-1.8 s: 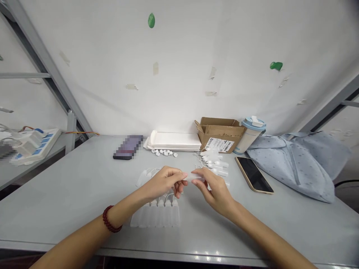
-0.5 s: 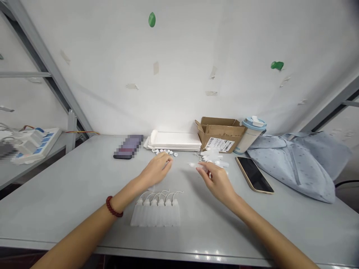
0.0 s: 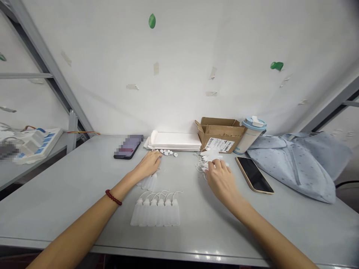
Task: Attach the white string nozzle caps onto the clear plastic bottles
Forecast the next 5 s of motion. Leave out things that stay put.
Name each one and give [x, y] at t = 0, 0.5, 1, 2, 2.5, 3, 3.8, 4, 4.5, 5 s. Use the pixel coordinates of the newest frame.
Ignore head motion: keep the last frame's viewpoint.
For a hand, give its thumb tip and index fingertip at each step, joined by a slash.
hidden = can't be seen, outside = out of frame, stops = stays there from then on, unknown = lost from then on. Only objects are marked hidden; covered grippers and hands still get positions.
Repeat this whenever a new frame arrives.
clear plastic bottle with string nozzle: [176, 214] [175, 214] [181, 203] [189, 193] [188, 186] [188, 185] [189, 185] [189, 185] [190, 185] [192, 180]
small white cap: hidden hidden [168, 162] [182, 181] [182, 180] hidden hidden hidden hidden hidden
left hand: [159, 158]/[165, 159] [161, 162]/[164, 165] [170, 162]/[168, 164] [185, 184]/[188, 185] [185, 184]/[185, 184] [186, 177]/[183, 186] [189, 181]/[186, 189] [190, 181]/[183, 192] [188, 185]/[186, 189] [187, 174]/[179, 185]
right hand: [209, 170]/[208, 170] [183, 216]/[176, 219] [179, 215]/[179, 218] [190, 198]/[184, 197] [188, 188]/[188, 189] [188, 186]/[190, 188] [188, 188]/[189, 189] [188, 189]/[189, 191] [187, 184]/[192, 186] [189, 183]/[189, 176]

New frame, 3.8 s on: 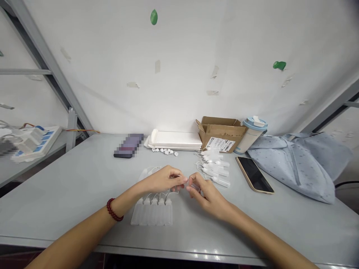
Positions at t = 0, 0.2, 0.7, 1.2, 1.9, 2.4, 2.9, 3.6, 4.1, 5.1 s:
clear plastic bottle with string nozzle: [190, 185] [190, 185] [191, 185] [192, 179] [194, 178] [193, 177] [194, 177] [193, 175] [208, 161] hidden
left hand: [189, 180]/[186, 189] [191, 180]/[184, 191] [189, 184]/[187, 189] [188, 174]/[180, 184] [190, 178]/[179, 188] [188, 174]/[186, 183] [189, 174]/[182, 190] [183, 166]/[181, 178] [160, 157]/[163, 155] [154, 155]/[158, 151]
right hand: [188, 188]/[190, 189] [188, 189]/[190, 190] [188, 184]/[193, 186] [190, 182]/[190, 175] [194, 177]/[191, 180] [194, 176]/[191, 180] [196, 177]/[190, 178] [196, 173]/[191, 174] [210, 164]/[204, 158] [194, 179]/[189, 172]

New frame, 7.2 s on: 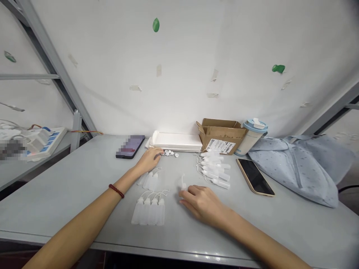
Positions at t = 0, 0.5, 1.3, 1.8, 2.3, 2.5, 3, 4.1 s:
clear plastic bottle with string nozzle: [184, 188] [184, 188] [184, 187] [184, 187] [187, 184] [188, 183] [192, 179] [193, 179]
small white cap: hidden hidden hidden [161, 157] [184, 176] stops
left hand: [159, 155]/[165, 154] [160, 157]/[166, 153] [157, 156]/[165, 156] [162, 158]/[164, 156] [184, 179]/[186, 174] [185, 180]/[186, 176] [188, 180]/[186, 175] [188, 184]/[185, 174]
right hand: [182, 201]/[184, 199] [182, 200]/[184, 199] [182, 201]/[184, 199] [184, 197]/[184, 197] [188, 194]/[183, 194] [190, 194]/[184, 194] [195, 177]/[195, 180] [194, 172]/[196, 179]

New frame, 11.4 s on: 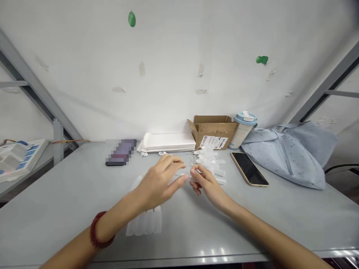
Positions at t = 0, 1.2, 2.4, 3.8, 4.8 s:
clear plastic bottle with string nozzle: [191, 178] [187, 185] [187, 188] [188, 169] hidden
clear plastic bottle with string nozzle: [158, 221] [158, 221] [158, 221] [158, 221] [174, 181]
right hand: [191, 169]/[193, 175] [188, 182]/[188, 192] [185, 190]/[182, 189] [190, 180]/[185, 174] [176, 201]/[174, 197]

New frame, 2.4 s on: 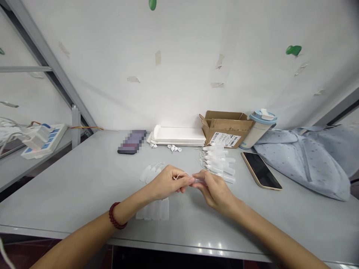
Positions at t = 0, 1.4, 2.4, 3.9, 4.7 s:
clear plastic bottle with string nozzle: [197, 181] [198, 163] hidden hidden hidden
clear plastic bottle with string nozzle: [165, 209] [165, 209] [183, 173] [193, 178] [194, 174]
small white cap: hidden hidden [175, 161] [186, 172] hidden
left hand: [194, 178]/[182, 192] [156, 150]/[159, 146] [177, 158]/[176, 158] [189, 172]/[188, 178] [188, 168]/[184, 181]
right hand: [195, 183]/[192, 181] [200, 174]/[195, 168] [185, 193]/[182, 188] [198, 173]/[195, 177] [195, 176]/[193, 171]

